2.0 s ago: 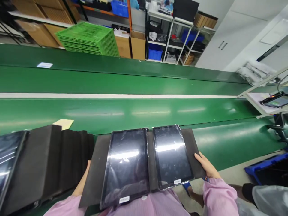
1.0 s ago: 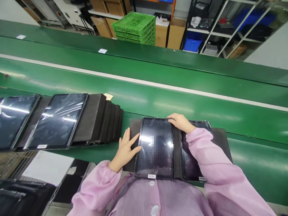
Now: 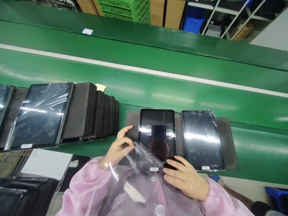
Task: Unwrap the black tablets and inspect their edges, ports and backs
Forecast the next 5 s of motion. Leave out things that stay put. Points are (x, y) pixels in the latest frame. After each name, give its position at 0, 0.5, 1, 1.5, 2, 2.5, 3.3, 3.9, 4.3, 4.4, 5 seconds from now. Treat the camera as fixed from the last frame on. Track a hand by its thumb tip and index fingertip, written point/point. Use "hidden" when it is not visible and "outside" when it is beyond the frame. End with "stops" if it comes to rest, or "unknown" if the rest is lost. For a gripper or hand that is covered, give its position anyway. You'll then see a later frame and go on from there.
black tablet with clear film: (156, 139) (156, 139) (157, 138) (154, 140) (158, 131) stops
black tablet with clear film: (202, 140) (202, 140) (202, 140) (202, 140) (219, 149) (225, 150) (238, 142) (225, 146) (218, 147) (219, 150) (216, 159)
left hand: (133, 144)/(131, 147) (142, 121)/(133, 104) (142, 121)/(135, 105) (140, 120)/(133, 106) (179, 169)/(188, 157) (183, 161)/(189, 149) (185, 151)/(185, 139) (178, 129)/(187, 117) (178, 129)/(188, 124) (177, 128)/(188, 126) (192, 165)/(196, 153)
right hand: (173, 179)/(165, 178) (170, 144)/(164, 147) (169, 111)/(169, 113) (169, 150)/(164, 147) (206, 115)/(202, 111) (205, 114)/(202, 113) (228, 167)/(221, 167) (212, 120)/(211, 125) (214, 115)/(213, 119) (222, 116)/(217, 120) (219, 137)/(215, 134)

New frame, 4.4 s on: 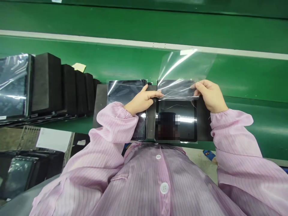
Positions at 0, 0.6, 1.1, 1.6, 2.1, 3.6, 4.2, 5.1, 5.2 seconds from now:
black tablet with clear film: (127, 97) (127, 97) (113, 114) (124, 118) (124, 110) (80, 117) (43, 117) hidden hidden
black tablet with clear film: (176, 112) (171, 119) (111, 121) (94, 120) hidden hidden hidden hidden hidden
left hand: (149, 99)/(163, 97) (161, 134)/(168, 124) (106, 110)/(110, 99) (103, 107)/(104, 96) (74, 133)/(80, 110) (3, 153)/(26, 112) (8, 154)/(6, 110) unknown
right hand: (199, 79)/(195, 87) (191, 103)/(193, 103) (142, 100)/(148, 98) (136, 101)/(145, 96) (138, 120)/(144, 112) (114, 145)/(125, 105) (42, 146)/(17, 152) unknown

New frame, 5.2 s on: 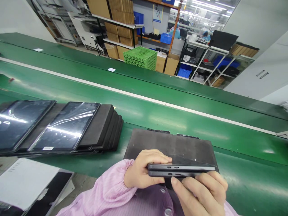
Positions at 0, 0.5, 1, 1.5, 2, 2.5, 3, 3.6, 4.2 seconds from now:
black tablet with clear film: (181, 167) (181, 170) (179, 170) (180, 173) (165, 147) (176, 163) (177, 157) stops
black tablet with clear film: (180, 174) (180, 178) (180, 186) (181, 188) (165, 154) (171, 164) (171, 158) (172, 161) (170, 158)
left hand: (167, 184)/(173, 164) (167, 189)/(174, 167) (161, 193)/(169, 171) (158, 193)/(167, 172) (153, 138)/(153, 140) (170, 130)/(170, 123) (173, 131)/(172, 125) stops
right hand: (181, 183)/(173, 182) (185, 188)/(176, 186) unknown

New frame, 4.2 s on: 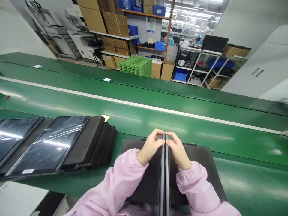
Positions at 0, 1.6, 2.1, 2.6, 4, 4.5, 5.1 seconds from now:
black tablet with clear film: (167, 175) hidden (168, 135) (168, 143) (170, 158) stops
black tablet with clear film: (161, 175) hidden (165, 139) (165, 146) (162, 162) stops

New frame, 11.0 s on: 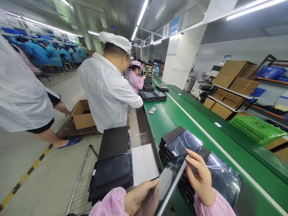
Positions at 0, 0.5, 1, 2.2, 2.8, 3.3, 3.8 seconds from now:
black tablet with clear film: (166, 187) (159, 191) (140, 195) (114, 138) hidden hidden hidden
left hand: (159, 179)/(163, 191) (154, 182)/(157, 194) unknown
right hand: (189, 164)/(185, 159) (179, 162)/(176, 159) (162, 158)/(158, 155) (114, 144)/(113, 145) outside unknown

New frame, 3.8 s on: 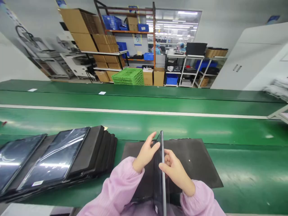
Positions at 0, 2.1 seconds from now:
black tablet with clear film: (161, 174) (137, 212)
left hand: (159, 143)/(157, 134) (150, 145)/(157, 133)
right hand: (159, 164)/(160, 151) (159, 156)/(158, 137)

